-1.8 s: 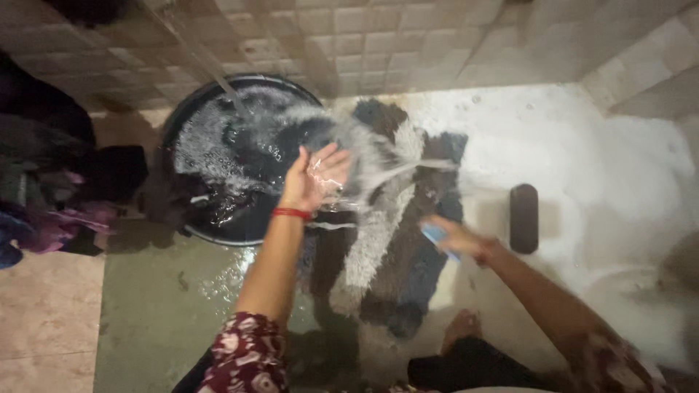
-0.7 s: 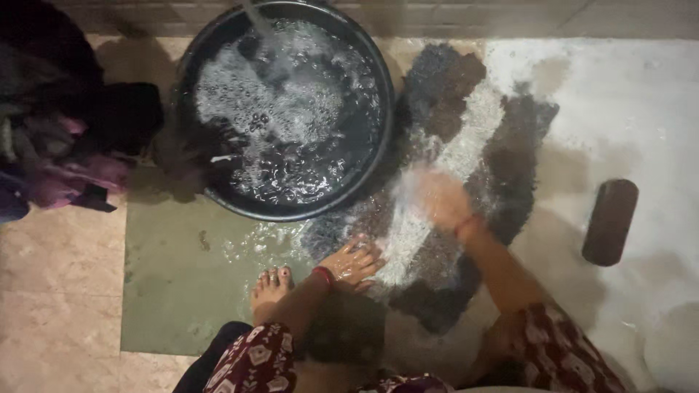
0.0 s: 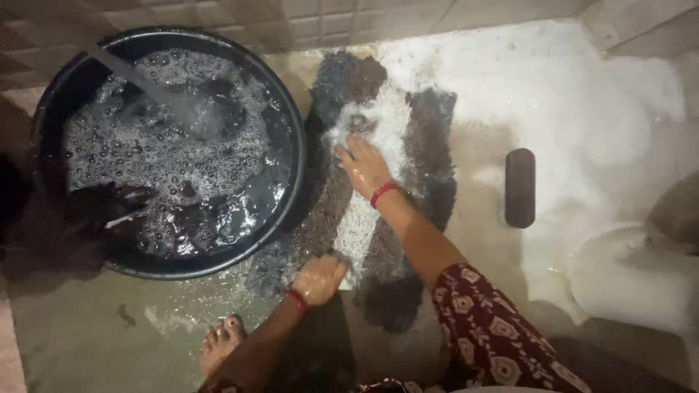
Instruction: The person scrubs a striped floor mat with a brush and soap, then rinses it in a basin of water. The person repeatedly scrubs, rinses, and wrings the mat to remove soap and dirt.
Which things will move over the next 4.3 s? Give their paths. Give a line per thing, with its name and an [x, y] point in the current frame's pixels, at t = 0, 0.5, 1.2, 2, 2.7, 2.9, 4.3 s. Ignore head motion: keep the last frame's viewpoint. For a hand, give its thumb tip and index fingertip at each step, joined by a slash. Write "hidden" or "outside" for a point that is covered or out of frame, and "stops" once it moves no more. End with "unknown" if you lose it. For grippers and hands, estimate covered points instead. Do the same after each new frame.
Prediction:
striped shaggy floor mat: [369, 191] [374, 160] [355, 208] [345, 209] [349, 226] [340, 235] [374, 178]
blue soap bar: [348, 145] [374, 144] [327, 233] [414, 162] [500, 245] stops
left hand: [335, 278]/[342, 270] [364, 254]/[370, 225] [331, 306]/[336, 295] [333, 302]/[333, 287] [320, 169]/[312, 166] [322, 192]/[317, 178] unknown
right hand: [345, 165]/[340, 148] [373, 164]/[378, 125] [322, 250]/[316, 229] [405, 172]/[415, 159] [381, 193]/[398, 176] [380, 190]/[388, 180] [351, 229]/[370, 180]

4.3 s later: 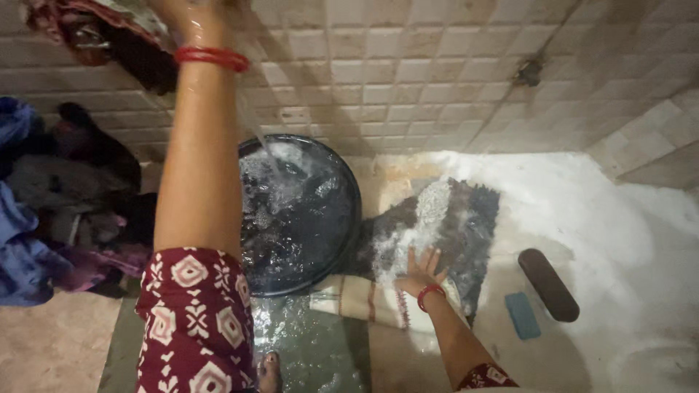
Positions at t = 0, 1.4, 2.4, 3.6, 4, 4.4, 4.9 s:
striped shaggy floor mat: [415, 249] [419, 282] [425, 269] [424, 268] [433, 274] [432, 270] [432, 260]
dark brown scrub brush: [548, 284] [548, 284] [548, 284] [423, 368] [404, 334] [406, 247] [407, 237]
right hand: [394, 285]/[413, 246] [428, 286]/[437, 264] [443, 285]/[446, 265] [430, 336]/[416, 335] [394, 325]/[398, 304] [393, 278]/[393, 252] [401, 257]/[399, 227]

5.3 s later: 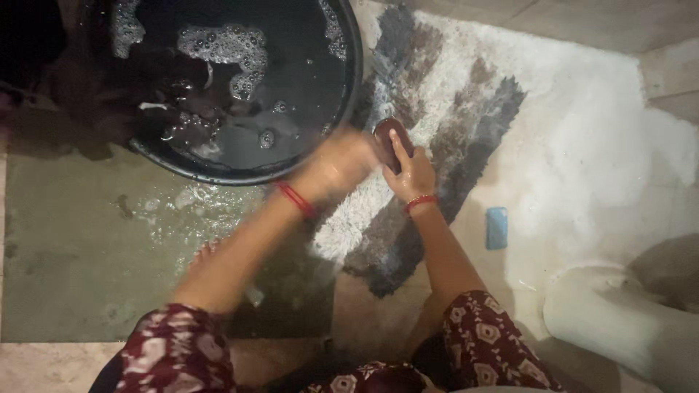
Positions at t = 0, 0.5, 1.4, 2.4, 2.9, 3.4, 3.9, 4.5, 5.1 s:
striped shaggy floor mat: [404, 153] [404, 153] [409, 162] [406, 170] [397, 184] [380, 200] [383, 198] [382, 192] [382, 200]
dark brown scrub brush: [395, 147] [413, 165] [397, 144] [458, 114] [462, 116] [494, 123] [509, 125] [526, 132] [539, 201]
left hand: [355, 162]/[358, 169] [295, 63]/[340, 78] [306, 215]/[327, 208] [389, 187]/[389, 181] [379, 144]/[357, 150] [365, 214]/[349, 211] [363, 207]/[345, 206] [366, 184]/[346, 174] [417, 147]/[418, 125]
right hand: [384, 169]/[391, 133] [372, 168]/[381, 143] [386, 166]/[396, 129] [438, 127]/[460, 96] [440, 128]/[469, 99] [470, 135]/[454, 119] [467, 135]/[493, 111] [495, 144]/[521, 117] [433, 140]/[453, 125]

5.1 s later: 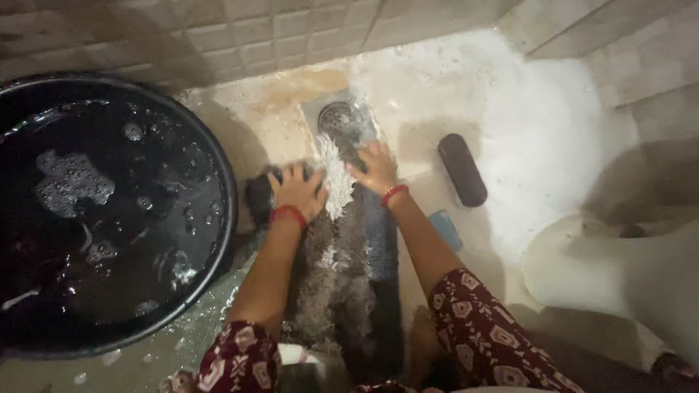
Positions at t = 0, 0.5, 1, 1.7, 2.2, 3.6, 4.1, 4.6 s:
striped shaggy floor mat: [336, 246] [341, 293] [335, 320] [390, 85] [345, 200] [341, 185] [338, 188] [347, 199]
blue soap bar: [444, 230] [444, 230] [444, 230] [444, 230] [442, 224] [408, 271] [425, 135] [386, 149]
left hand: [331, 191]/[323, 170] [345, 268]/[339, 257] [309, 276]/[311, 270] [284, 115]/[286, 99] [180, 212]/[180, 208] [362, 321]/[379, 295] [364, 325]/[378, 298] [301, 267]/[295, 249]
right hand: [348, 173]/[359, 150] [368, 252]/[373, 226] [406, 267]/[389, 253] [534, 179]/[549, 158] [440, 248]/[440, 238] [405, 258]/[394, 246] [394, 151]/[403, 131] [369, 171]/[370, 156]

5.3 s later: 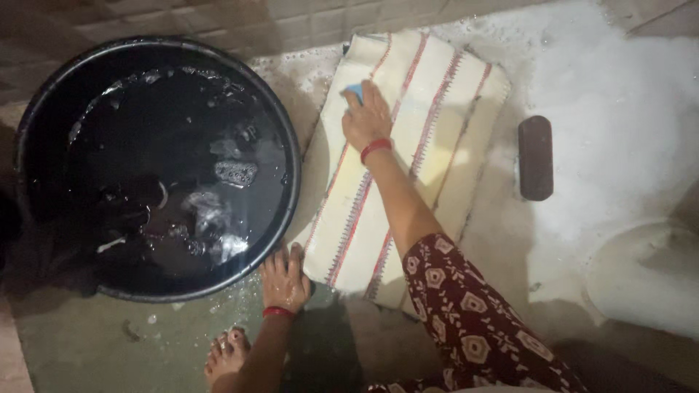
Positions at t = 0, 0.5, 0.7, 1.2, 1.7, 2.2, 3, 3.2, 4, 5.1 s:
striped shaggy floor mat: [399, 169] [393, 166] [387, 163] [388, 159] [378, 153] [383, 153] [404, 161] [404, 144] [381, 173] [390, 164]
blue soap bar: [356, 94] [450, 179] [477, 204] [549, 269] stops
dark brown scrub brush: [535, 158] [535, 158] [535, 158] [442, 219] [448, 268] [393, 282] [388, 107] [325, 279] [393, 163] [406, 156]
left hand: [302, 273]/[294, 244] [309, 270]/[301, 245] [305, 270]/[297, 243] [375, 307]/[393, 281] [374, 305]/[386, 277] [388, 311]/[397, 283] [394, 313]/[406, 282] [400, 307]/[410, 277] [184, 142]/[200, 131] [354, 266]/[372, 252]
right hand: [345, 121]/[337, 108] [456, 197]/[458, 186] [498, 203]/[519, 187] [444, 191]/[447, 166] [434, 229]/[427, 208] [383, 267]/[366, 247] [374, 134]/[369, 108] [328, 228]/[321, 212] [388, 178]/[390, 145] [397, 175]/[402, 139]

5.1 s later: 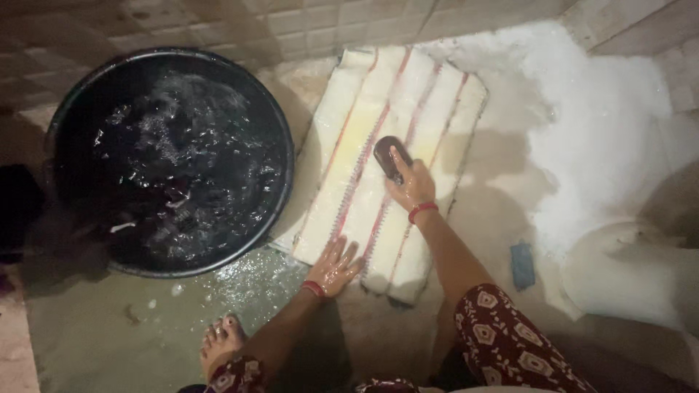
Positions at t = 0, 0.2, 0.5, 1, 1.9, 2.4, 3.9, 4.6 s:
striped shaggy floor mat: [382, 175] [378, 169] [387, 158] [378, 161] [380, 152] [375, 155] [364, 201] [367, 198]
dark brown scrub brush: [394, 163] [393, 160] [401, 164] [346, 216] [370, 222] [435, 148] [374, 200] [368, 92]
left hand: [348, 267]/[365, 253] [363, 246]/[362, 239] [387, 182]/[380, 177] [354, 262]/[350, 229] [348, 251]/[340, 232] [370, 221]/[377, 209] [357, 259]/[349, 223] [359, 259]/[351, 224]
right hand: [388, 183]/[391, 150] [385, 181]/[395, 148] [395, 169]/[402, 142] [347, 235]/[342, 202] [375, 239]/[366, 214] [422, 165]/[438, 136] [399, 172]/[387, 153] [356, 124]/[353, 92]

